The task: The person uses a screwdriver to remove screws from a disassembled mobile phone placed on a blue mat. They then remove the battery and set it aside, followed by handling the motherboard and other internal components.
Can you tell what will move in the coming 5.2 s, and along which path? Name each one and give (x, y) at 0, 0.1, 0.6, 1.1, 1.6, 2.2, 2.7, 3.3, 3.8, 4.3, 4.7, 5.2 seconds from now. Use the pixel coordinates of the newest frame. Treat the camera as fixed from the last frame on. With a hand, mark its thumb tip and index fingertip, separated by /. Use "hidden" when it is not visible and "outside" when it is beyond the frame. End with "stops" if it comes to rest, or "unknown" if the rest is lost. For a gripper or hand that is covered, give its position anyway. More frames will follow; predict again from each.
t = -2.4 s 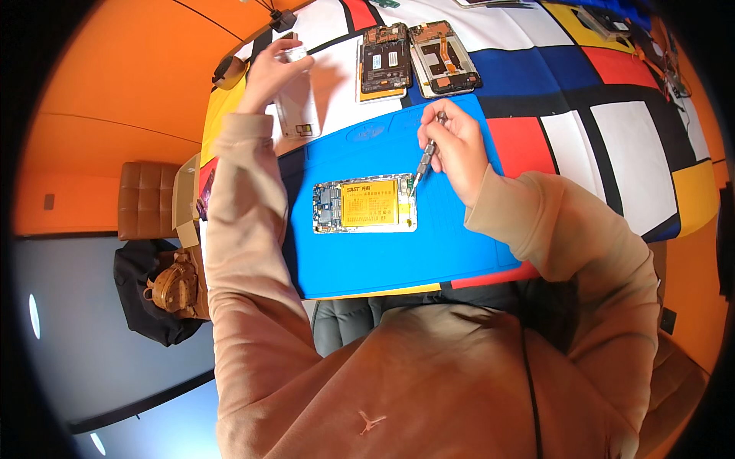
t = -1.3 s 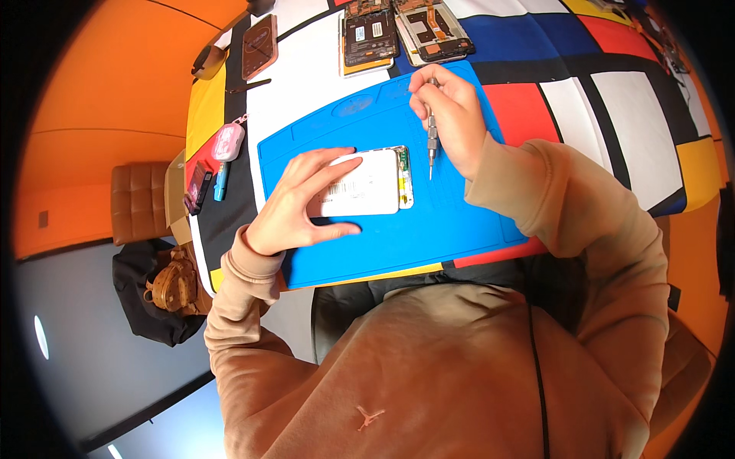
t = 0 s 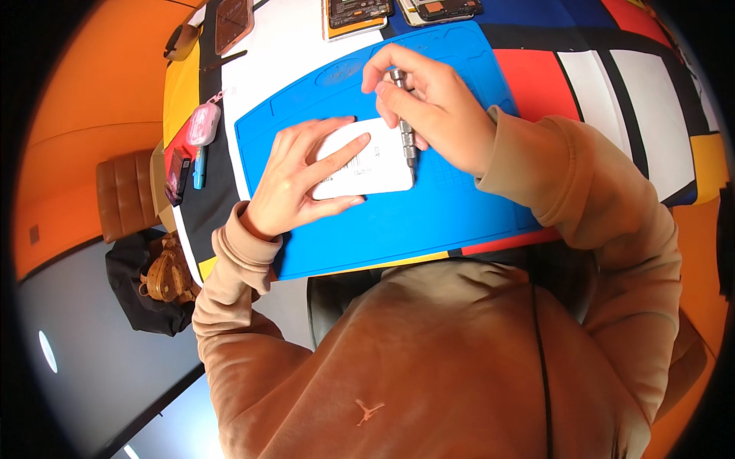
silver precision screwdriver: (405, 124) (404, 125) (392, 168) (398, 176) (400, 167) (434, 133) (428, 127) (424, 131) (422, 132) (436, 130) (441, 126) (410, 115)
white phone back cover with barcode: (362, 158) (363, 159) (356, 165) (364, 176) (372, 189) (357, 181) (270, 61) (295, 28) stops
open black Mi phone with exposed motherboard: (358, 9) (358, 9) (358, 9) (358, 9) (358, 9) (358, 9) (358, 9) outside outside (312, 16) (324, 126) (357, 147)
left hand: (359, 200)/(367, 141) (361, 200)/(372, 144) (350, 158)/(347, 116) (365, 110)/(338, 127) (364, 148)/(339, 143) (377, 211)/(334, 155) (281, 24)/(252, 32) outside outside outside (303, 94)/(329, 72) (338, 128)/(355, 114)
right hand: (374, 90)/(364, 92) (371, 88)/(360, 91) (355, 141)/(356, 147) (358, 153)/(357, 161) (364, 144)/(359, 155) (381, 85)/(370, 102) (378, 87)/(369, 103) (374, 95)/(369, 114) (376, 94)/(368, 114) (380, 91)/(363, 96) (378, 93)/(369, 105) (377, 137)/(367, 116)

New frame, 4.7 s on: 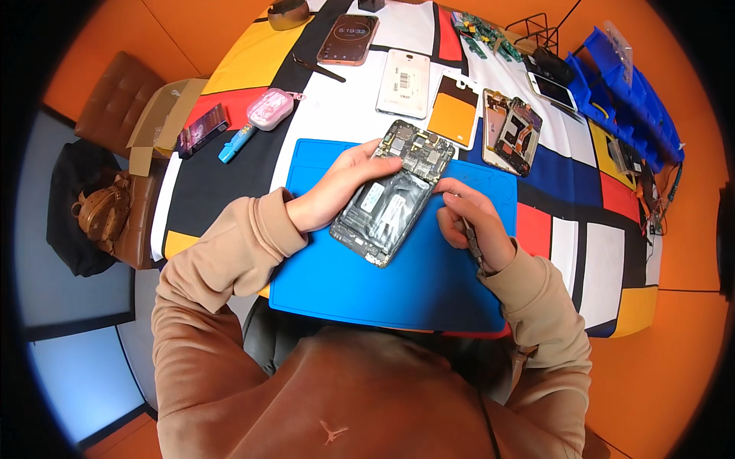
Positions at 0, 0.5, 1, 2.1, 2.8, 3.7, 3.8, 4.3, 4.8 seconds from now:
silver precision screwdriver: (472, 239) (456, 222) (477, 217) (470, 221) (478, 227) (473, 209) (472, 209) (464, 207) (468, 203)
open black Mi phone with exposed motherboard: (393, 193) (395, 213) (412, 219) (413, 230) (416, 230) (413, 232) (412, 232) (408, 249) (408, 248)
left hand: (397, 160)/(414, 153) (407, 203)/(417, 197) (402, 216)/(419, 178) (398, 191)/(420, 196) (407, 208)/(425, 195) (405, 213)/(424, 200) (403, 211)/(425, 199) (410, 228)/(430, 218) (409, 229)/(424, 207)
right hand: (446, 195)/(428, 196) (427, 225)/(421, 203) (430, 222)/(449, 164) (430, 233)/(440, 174) (435, 239)/(444, 178) (444, 215)/(448, 215) (443, 217)/(450, 218) (440, 214)/(442, 217) (436, 207)/(442, 214)

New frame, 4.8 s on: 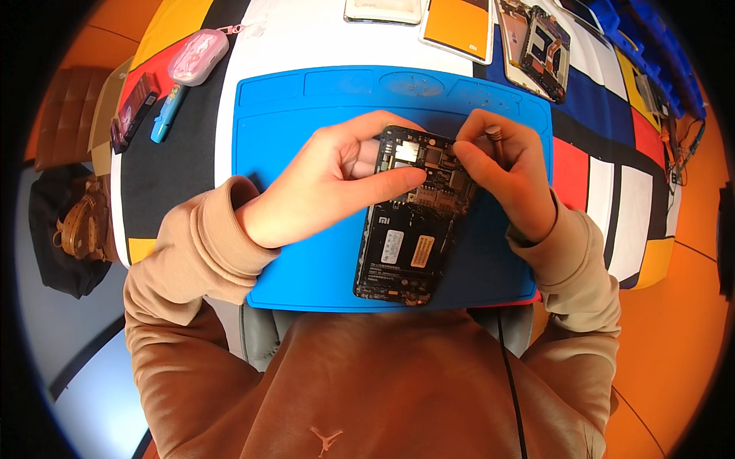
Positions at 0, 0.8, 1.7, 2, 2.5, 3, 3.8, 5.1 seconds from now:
silver precision screwdriver: (496, 142) (515, 179) (505, 97) (496, 87) (496, 103) (499, 96) (492, 92) (460, 129)
open black Mi phone with exposed motherboard: (415, 216) (405, 206) (398, 200) (396, 196) (393, 204) stops
left hand: (413, 184)/(431, 147) (388, 174)/(378, 128) (384, 171)/(393, 112) (381, 169)/(392, 111) (379, 159)/(376, 112) (351, 115)/(357, 56) (358, 110)/(357, 70) (386, 157)/(380, 146)
right hand: (449, 148)/(459, 157) (501, 107)/(454, 136) (493, 92)/(485, 81) (496, 82)/(479, 76) (494, 97)/(476, 93) (497, 96)/(477, 84) (494, 90)/(473, 79) (465, 133)/(439, 120)

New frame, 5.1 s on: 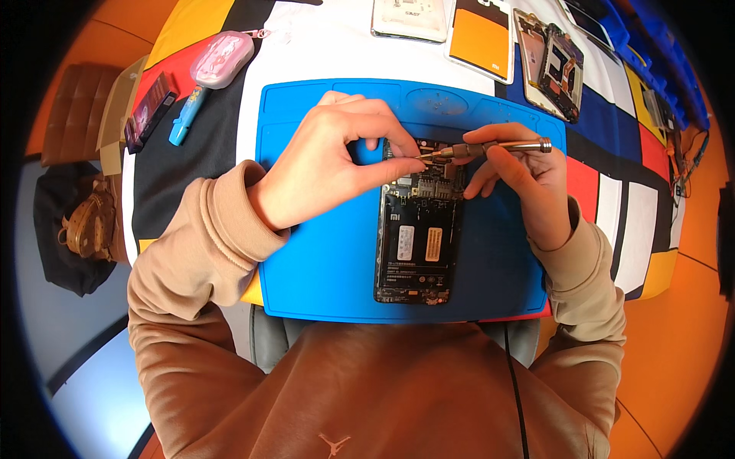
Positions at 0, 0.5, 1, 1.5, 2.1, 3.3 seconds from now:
silver precision screwdriver: (485, 149) (483, 153) (486, 156) (487, 157) (486, 159) (530, 145)
left hand: (412, 174)/(407, 162) (406, 177)/(399, 165) (406, 175)/(400, 162) (406, 177)/(400, 164) (411, 175)/(403, 162) (409, 215)/(451, 171)
right hand: (490, 153)/(465, 139) (486, 157)/(461, 143) (483, 163)/(462, 143) (485, 164)/(464, 144) (484, 167)/(464, 146) (514, 144)/(501, 134)

